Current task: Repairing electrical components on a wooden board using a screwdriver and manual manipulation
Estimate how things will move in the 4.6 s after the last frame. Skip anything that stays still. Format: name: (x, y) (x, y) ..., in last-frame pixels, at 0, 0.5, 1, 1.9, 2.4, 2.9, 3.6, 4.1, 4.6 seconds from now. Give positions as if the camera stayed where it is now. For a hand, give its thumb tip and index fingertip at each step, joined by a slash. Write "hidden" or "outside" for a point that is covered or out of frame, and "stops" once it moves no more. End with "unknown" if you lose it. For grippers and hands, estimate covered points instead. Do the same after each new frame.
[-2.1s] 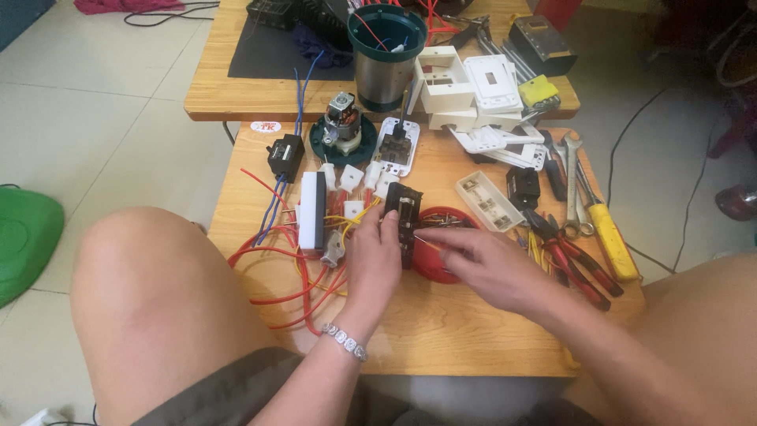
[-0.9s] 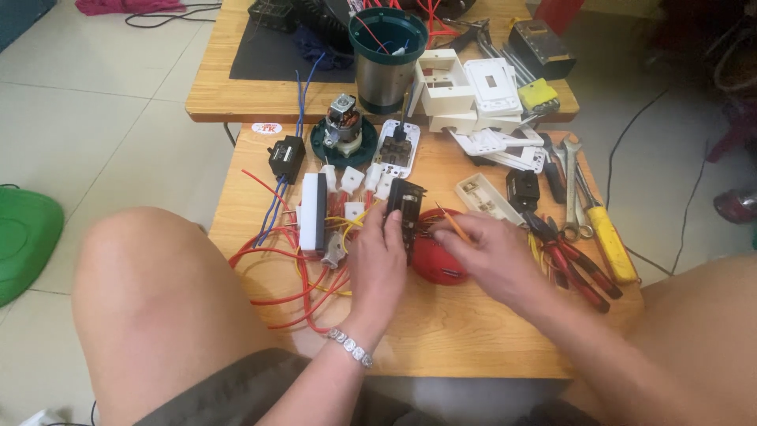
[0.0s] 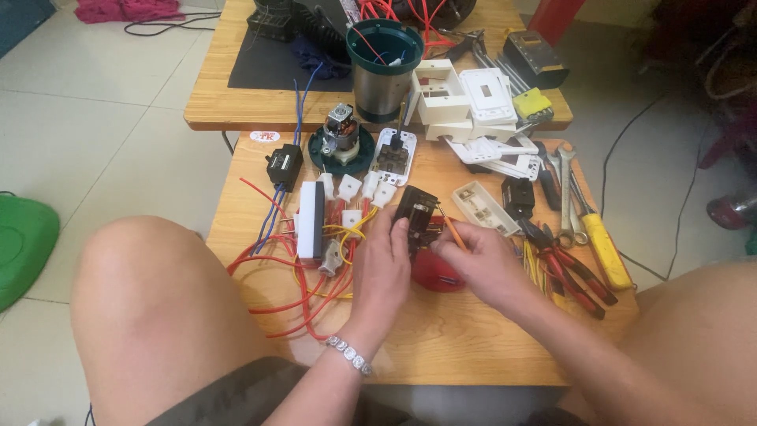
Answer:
small orange screwdriver: (458, 238) (471, 269) (461, 240) (476, 282) (461, 239) (463, 238) (464, 236) (464, 237) (478, 273)
right hand: (440, 253)/(437, 257) (439, 253)/(436, 263) (435, 261)/(432, 247) (437, 239)/(436, 261) (434, 261)/(432, 245) (438, 249)/(439, 254) (434, 259)/(432, 240) (442, 255)/(439, 251) (442, 246)/(442, 261)

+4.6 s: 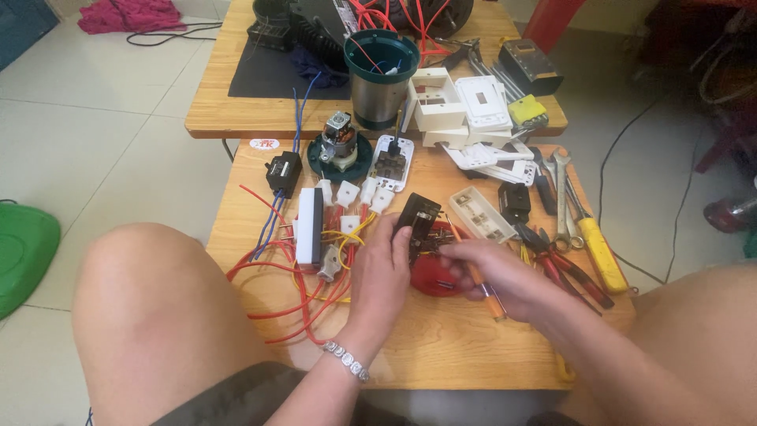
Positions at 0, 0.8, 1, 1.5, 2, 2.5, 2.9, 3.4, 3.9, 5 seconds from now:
black electrical switch block: (419, 221) (421, 220) (421, 221) (422, 221) (420, 222) (413, 219) (380, 219) (389, 216) (393, 215) (397, 213)
small orange screwdriver: (478, 276) (463, 239) (460, 241) (456, 242) (456, 246) (456, 244) (453, 235) (442, 250) (438, 253) (437, 254)
left hand: (406, 226)/(410, 219) (409, 227)/(412, 221) (410, 226)/(413, 222) (412, 226)/(415, 222) (408, 226)/(411, 220) (404, 224)/(405, 218) (368, 217)/(371, 209) (379, 220)/(382, 207) (383, 220)/(387, 207) (386, 221)/(393, 208)
right hand: (442, 250)/(442, 264) (431, 261)/(433, 250) (433, 261)/(430, 249) (434, 265)/(435, 258) (434, 262)/(439, 270) (433, 250)/(441, 269) (446, 257)/(435, 231) (446, 268)/(436, 248) (446, 268)/(438, 252) (445, 266)/(446, 257)

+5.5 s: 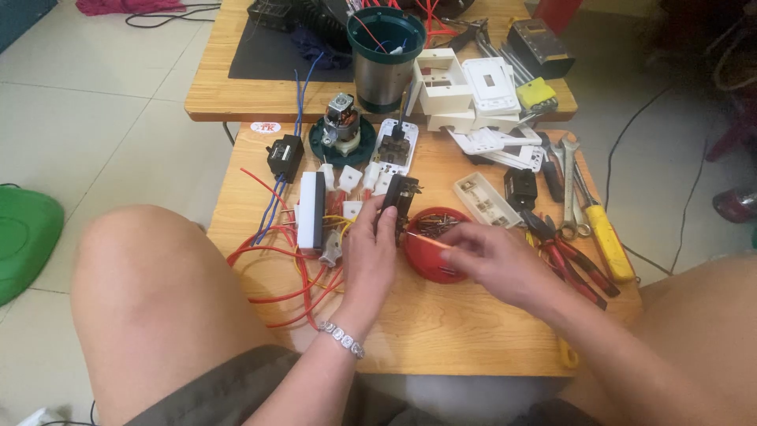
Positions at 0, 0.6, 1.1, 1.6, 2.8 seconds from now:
small orange screwdriver: (439, 244) (437, 251) (442, 255) (456, 264) (452, 264)

